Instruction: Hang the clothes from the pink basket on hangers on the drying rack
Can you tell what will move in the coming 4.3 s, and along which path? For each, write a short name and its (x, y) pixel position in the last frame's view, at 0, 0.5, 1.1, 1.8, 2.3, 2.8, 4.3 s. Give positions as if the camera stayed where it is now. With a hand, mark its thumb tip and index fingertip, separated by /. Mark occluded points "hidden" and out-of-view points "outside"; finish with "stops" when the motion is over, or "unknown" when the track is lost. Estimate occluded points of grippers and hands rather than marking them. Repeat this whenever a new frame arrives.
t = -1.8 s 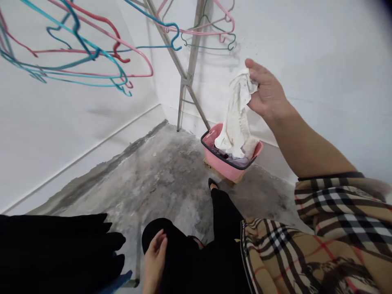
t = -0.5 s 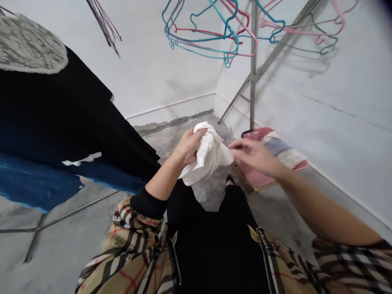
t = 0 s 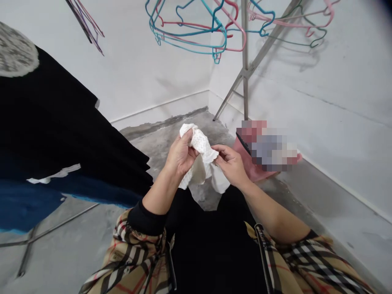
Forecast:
white knit top: (202, 157) (210, 165) (217, 180) (211, 177) (218, 170) (217, 165) (178, 181)
dark teal wire hanger: (187, 18) (187, 18) (187, 18) (187, 18) (187, 18) (187, 18) outside
left hand: (194, 129)/(194, 129) (196, 140)/(198, 140) (217, 164)/(212, 151) (209, 157)/(210, 156) (200, 166)/(195, 162) (178, 147)/(180, 145) (177, 161)/(172, 165)
right hand: (212, 155)/(210, 149) (220, 157)/(214, 157) (219, 161)/(213, 162) (229, 171)/(225, 169) (252, 152)/(243, 148) (247, 145)/(241, 151) outside

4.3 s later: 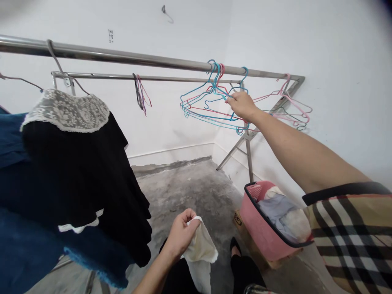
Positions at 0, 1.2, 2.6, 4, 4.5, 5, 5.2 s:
white knit top: (201, 249) (207, 217) (225, 234) (220, 243) (229, 243) (232, 242) (237, 243)
dark teal wire hanger: (209, 93) (244, 222) (208, 212) (212, 221) (209, 225) (216, 226) (221, 222)
left hand: (201, 220)/(194, 224) (209, 196)/(206, 191) (212, 209)/(217, 202) (210, 221)/(215, 214) (205, 225)/(210, 218) (209, 225)/(211, 218) (203, 222)/(202, 222)
right hand: (228, 99)/(226, 104) (285, 241)/(270, 232) (257, 220)/(252, 218) (237, 239)/(236, 239) (261, 227)/(260, 233) (259, 235)/(256, 236) (266, 231)/(263, 232)

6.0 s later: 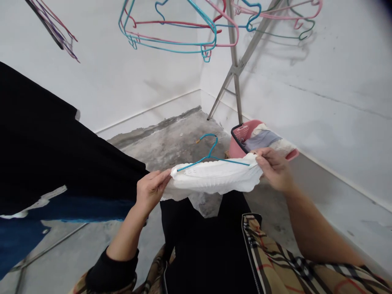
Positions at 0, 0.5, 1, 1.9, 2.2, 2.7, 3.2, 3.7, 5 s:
white knit top: (211, 180) (208, 181) (213, 183) (213, 182) (211, 182) (214, 183) (218, 186) (221, 169) (107, 110)
dark teal wire hanger: (210, 163) (206, 166) (207, 166) (206, 168) (197, 167) (199, 167) (203, 167) (207, 134) outside
left hand: (170, 177)/(174, 173) (169, 174)/(173, 172) (175, 173)/(175, 172) (176, 173)/(179, 168) (171, 172)/(173, 167) (172, 172)/(175, 168) (166, 173)/(168, 169) (144, 175)/(145, 170) (177, 196)/(176, 189)
right hand: (257, 158)/(254, 159) (248, 167)/(241, 164) (254, 163)/(251, 168) (253, 168)/(251, 167) (252, 167)/(250, 162) (255, 164)/(250, 166) (260, 165)/(257, 169) (270, 130)/(263, 136) outside

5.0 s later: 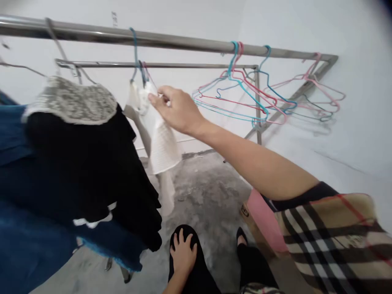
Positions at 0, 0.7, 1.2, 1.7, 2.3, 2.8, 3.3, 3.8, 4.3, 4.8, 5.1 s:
white knit top: (156, 139) (145, 138) stops
pale blue shirt: (290, 201) (290, 201) (292, 202) (294, 203) (372, 158) (318, 195) (262, 235) (266, 243) (256, 235) (270, 252) (278, 262)
left hand: (192, 245)/(191, 235) (200, 234)/(195, 230) unknown
right hand: (151, 88)/(157, 98) (285, 206)/(286, 205) unknown

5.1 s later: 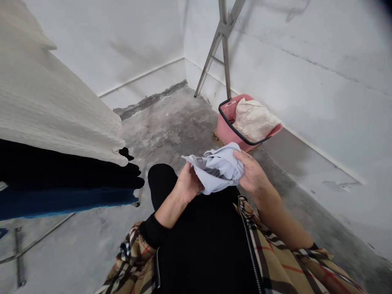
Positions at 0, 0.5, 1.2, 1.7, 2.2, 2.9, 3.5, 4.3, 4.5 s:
pale blue shirt: (217, 169) (224, 165) (201, 181) (192, 182) (186, 184) (181, 184) (184, 183) (198, 166) (198, 165)
turquoise plastic hanger: outside outside outside outside outside outside outside (251, 172) (252, 173)
left hand: (193, 159)/(204, 163) (222, 177)/(221, 174) (197, 164)/(201, 164) (187, 168)/(196, 168) (183, 170)/(189, 169) (181, 171)/(187, 170) (183, 168)/(189, 166) (190, 150)/(192, 148) (197, 153)/(197, 150)
right hand: (231, 152)/(228, 149) (240, 149)/(236, 146) (245, 129)/(241, 128) outside outside outside unknown

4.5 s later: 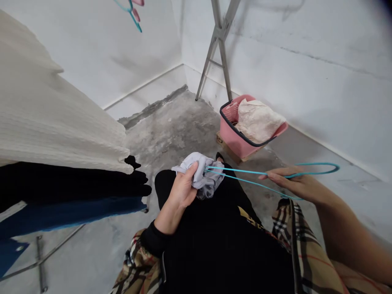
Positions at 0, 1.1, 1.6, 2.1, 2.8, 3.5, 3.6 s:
pale blue shirt: (202, 174) (219, 157) (229, 148) (211, 153) (188, 159) (194, 163) (197, 163)
turquoise plastic hanger: (257, 180) hidden hidden hidden (222, 137) (180, 143) (185, 146)
left hand: (199, 162)/(200, 158) (245, 202)/(248, 203) (226, 186)/(231, 170) (236, 137)/(240, 108) (190, 132)/(192, 121) (156, 151)/(160, 141) (160, 154)/(164, 145)

